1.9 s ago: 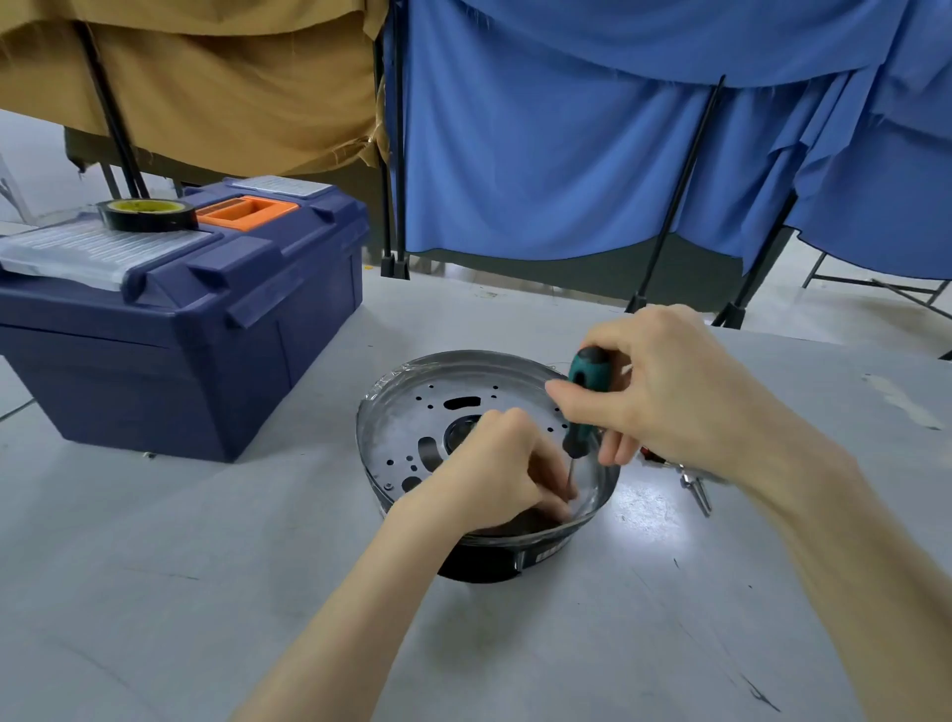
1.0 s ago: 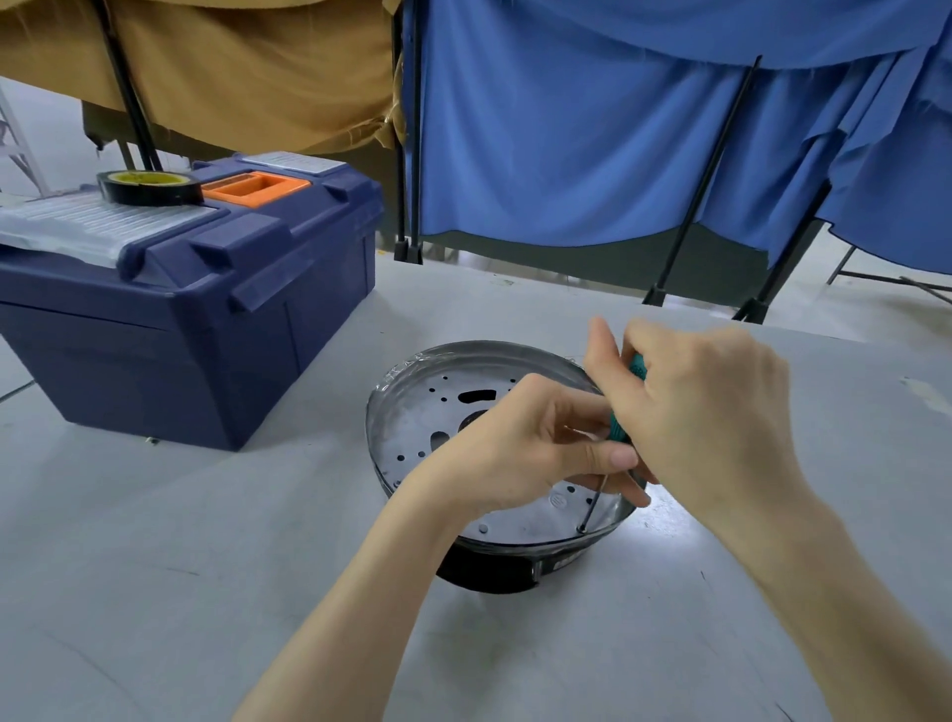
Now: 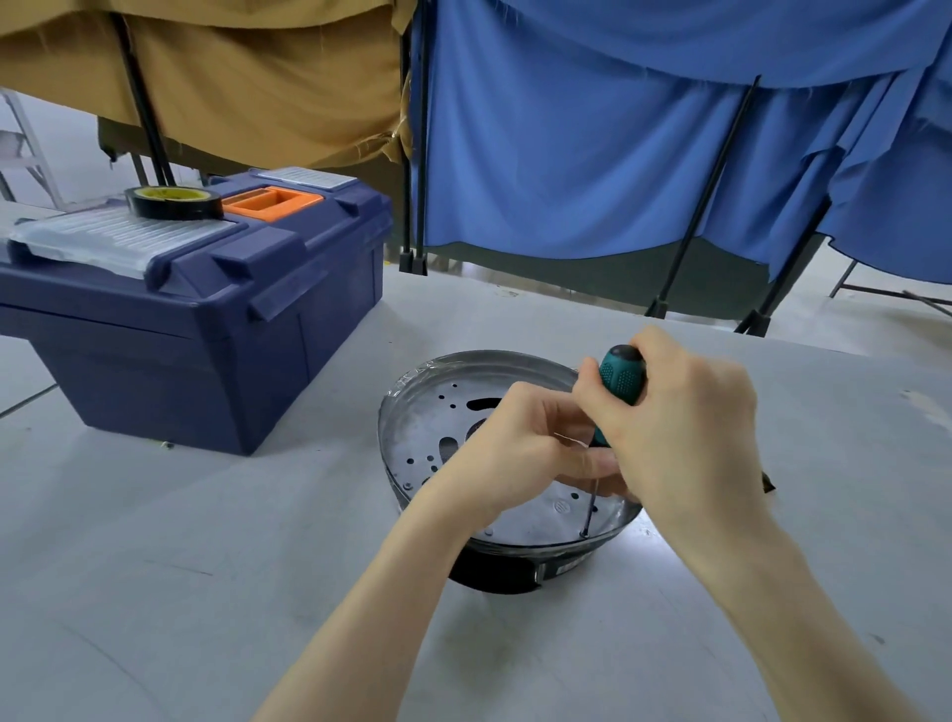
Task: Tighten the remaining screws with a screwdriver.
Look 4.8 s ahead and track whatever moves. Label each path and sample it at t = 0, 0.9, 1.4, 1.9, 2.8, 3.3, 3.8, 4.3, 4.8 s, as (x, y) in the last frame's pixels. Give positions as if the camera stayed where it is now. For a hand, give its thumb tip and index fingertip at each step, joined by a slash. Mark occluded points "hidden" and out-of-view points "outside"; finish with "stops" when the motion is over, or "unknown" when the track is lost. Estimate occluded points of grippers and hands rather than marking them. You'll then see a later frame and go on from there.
teal-handled screwdriver: (601, 444) (796, 441) (696, 521) (697, 548) (759, 581) (649, 434) (584, 464) (570, 474) (538, 479)
round black cooker base with perforated metal plate: (509, 466) (517, 461) (515, 462) (523, 464) (546, 460) (551, 480) (542, 483) stops
left hand: (615, 457)/(637, 446) (578, 523)/(588, 522) (546, 495)/(579, 518) (565, 524)/(580, 526) (523, 557)/(514, 545) (515, 551)/(524, 549) (498, 548)/(509, 518) (494, 545)/(510, 517) (503, 531)/(529, 472)
right hand: (581, 357)/(623, 384) (789, 347)/(765, 380) (645, 463)/(659, 472) (648, 478)/(658, 482) (668, 492)/(682, 521) (694, 311)/(715, 358) (609, 354)/(637, 399) (594, 349)/(620, 412) (558, 368)/(526, 419)

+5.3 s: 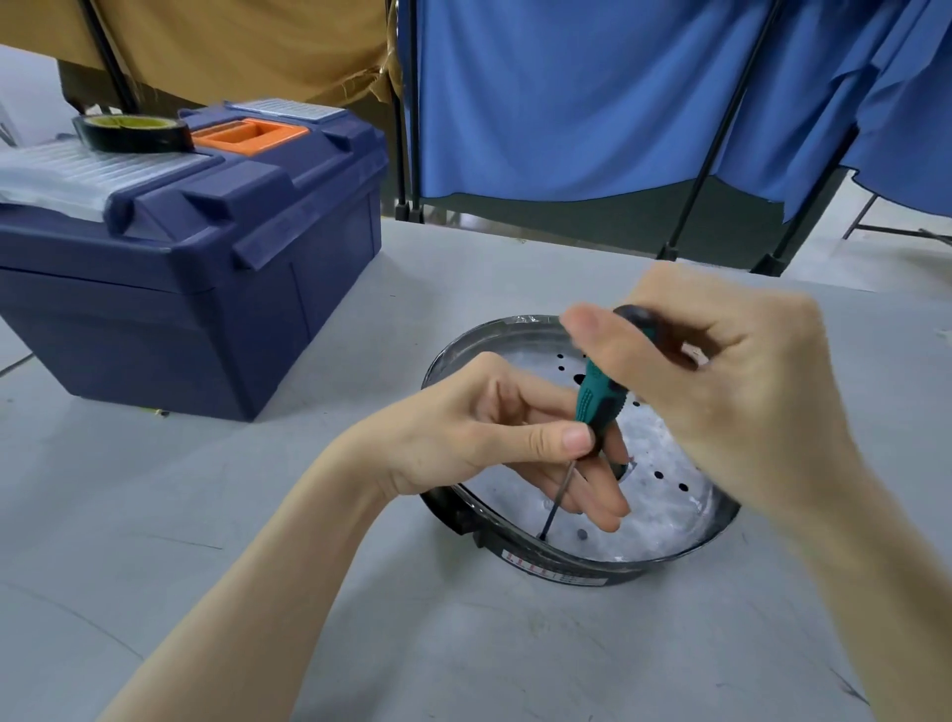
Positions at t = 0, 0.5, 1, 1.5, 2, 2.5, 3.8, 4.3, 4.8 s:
teal-handled screwdriver: (591, 430) (588, 432) (599, 441) (589, 447) (591, 431) (597, 424) (602, 433) (588, 433) (741, 343)
left hand: (595, 428)/(623, 452) (603, 456)/(617, 456) (553, 504)/(570, 469) (526, 531)/(530, 489) (615, 472)/(618, 451) (603, 438)/(616, 447) (608, 443)/(646, 438) (608, 448)/(653, 458) (581, 541)/(588, 496)
right hand: (583, 307)/(599, 353) (551, 336)/(607, 368) (562, 395)/(570, 388) (532, 376)/(616, 388) (523, 357)/(571, 337) (533, 331)/(684, 379) (562, 345)/(644, 377) (551, 339)/(631, 378) (801, 189)/(818, 302)

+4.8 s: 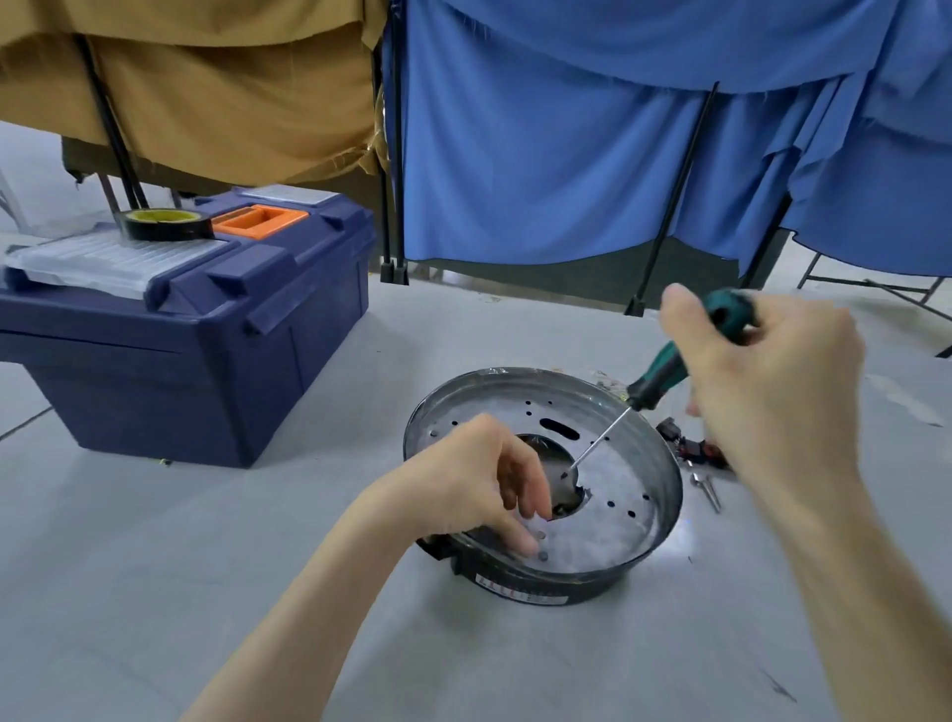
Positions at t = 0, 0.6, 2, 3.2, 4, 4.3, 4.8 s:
teal-handled screwdriver: (644, 393) (713, 498) (753, 495) (716, 496) (716, 509) (716, 514) (713, 518)
round black cooker base with perforated metal plate: (541, 482) (525, 493) (501, 495) (502, 494) (488, 499) stops
long silver screw: hidden hidden (699, 484) (623, 449) (604, 530) hidden hidden
left hand: (538, 565)/(542, 524) (465, 575)/(493, 547) (587, 536)/(569, 510) (620, 452)/(627, 438) (592, 509)/(600, 512) (601, 520)/(608, 524) (579, 521)/(603, 537)
right hand: (667, 285)/(698, 362) (641, 461)/(654, 466) (719, 495)/(731, 483) (618, 457)/(626, 456) (617, 461)/(608, 450) (627, 465)/(612, 463) (633, 468)/(616, 471)

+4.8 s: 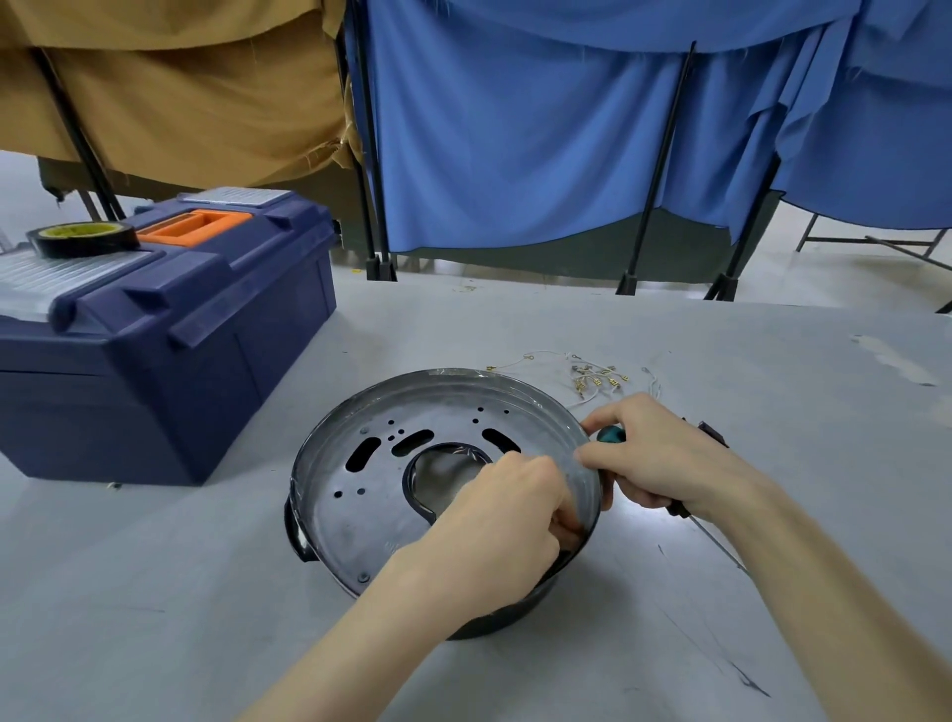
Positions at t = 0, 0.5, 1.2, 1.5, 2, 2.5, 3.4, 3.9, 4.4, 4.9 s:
teal-handled screwdriver: (675, 505) (673, 512) (757, 496) (780, 497) (707, 462) (561, 475) (517, 418) (533, 415) (531, 421) (554, 440)
round black cooker base with perforated metal plate: (445, 499) (445, 502) (445, 493) (427, 467) (414, 445) (407, 393) (423, 381) (426, 380) (427, 381) (421, 373)
long silver screw: hidden hidden (677, 459) (732, 485) stops
left hand: (535, 518)/(561, 532) (576, 573)/(555, 520) (546, 607)/(537, 598) (545, 490)/(513, 498) (527, 452)/(498, 471) (462, 333)/(462, 338) (413, 299)/(431, 290) (422, 297)/(439, 294) (426, 298)/(440, 293) (443, 299)/(451, 301)
right hand: (592, 458)/(575, 462) (591, 455)/(570, 464) (659, 419)/(668, 429) (711, 465)/(710, 463) (690, 449)/(693, 440) (528, 355)/(500, 374) (489, 285)/(496, 312) (505, 288)/(508, 301) (505, 301)/(508, 309) (522, 322)/(519, 313)

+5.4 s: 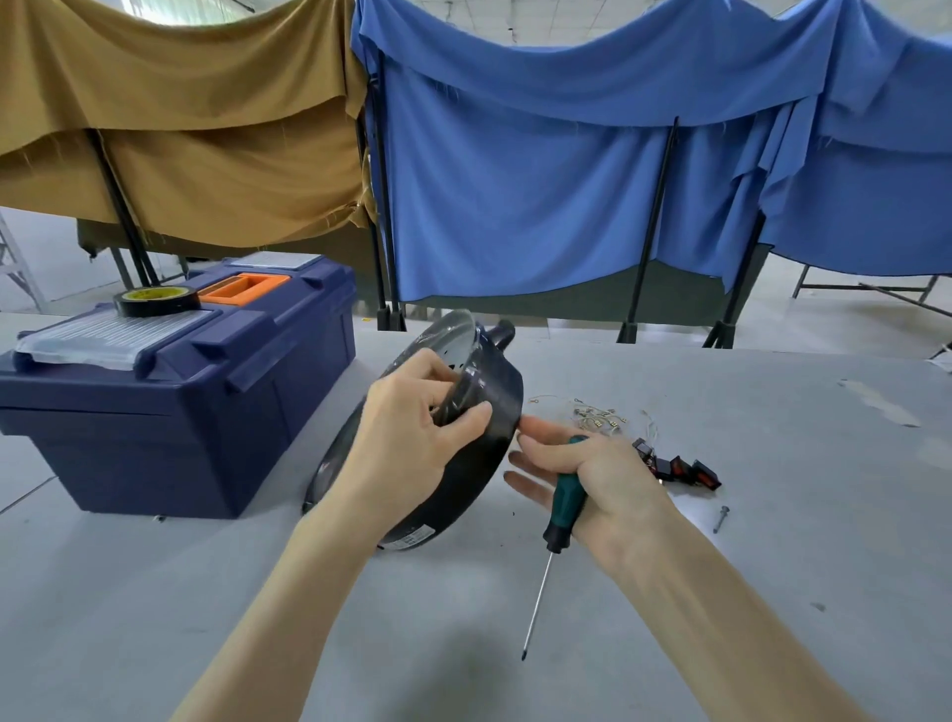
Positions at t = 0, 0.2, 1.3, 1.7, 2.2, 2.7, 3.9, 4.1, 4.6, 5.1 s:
teal-handled screwdriver: (556, 539) (570, 575) (615, 637) (626, 488) (579, 448) (573, 449) (523, 453) (527, 447) stops
round black cooker base with perforated metal plate: (418, 433) (411, 453) (430, 499) stops
left hand: (488, 400)/(476, 423) (511, 450)/(484, 461) (517, 542)/(500, 541) (492, 537)/(527, 506) (505, 562)/(537, 501) (505, 562)/(539, 501) (552, 477)/(544, 462) (548, 456)/(555, 453) (539, 446)/(549, 437) (545, 449)/(556, 454)
right hand: (516, 452)/(509, 429) (530, 495)/(518, 485) (562, 556)/(553, 548) (610, 415)/(609, 414) (602, 352)/(604, 383) (590, 357)/(599, 388) (481, 361)/(532, 396) (484, 359)/(548, 399) (504, 385)/(551, 422) (492, 376)/(567, 414)

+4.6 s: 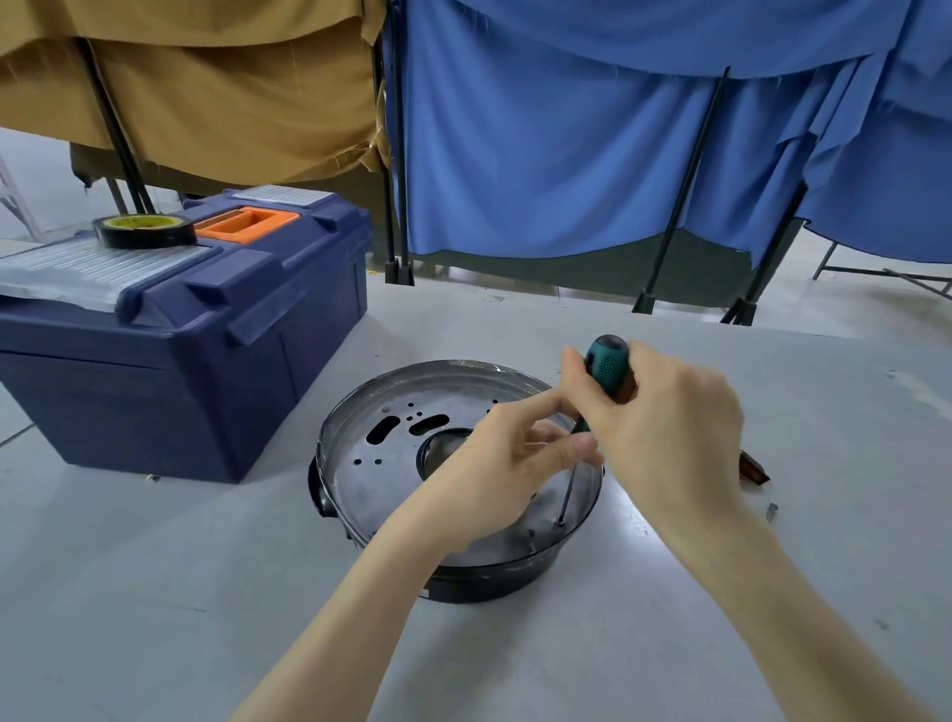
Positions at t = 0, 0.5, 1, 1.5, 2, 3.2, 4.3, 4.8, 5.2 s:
left hand: (598, 430)/(609, 419) (605, 434)/(613, 438) (614, 442)/(620, 437) (611, 435)/(620, 435) (593, 440)/(608, 428) (600, 449)/(607, 417) (591, 444)/(594, 424) (599, 452)/(607, 430) (577, 444)/(606, 440)
right hand: (564, 355)/(613, 402) (550, 344)/(637, 395) (562, 354)/(648, 394) (555, 351)/(644, 397) (556, 355)/(642, 393) (552, 347)/(585, 365) (563, 352)/(615, 383) (575, 344)/(637, 388) (569, 367)/(617, 396)

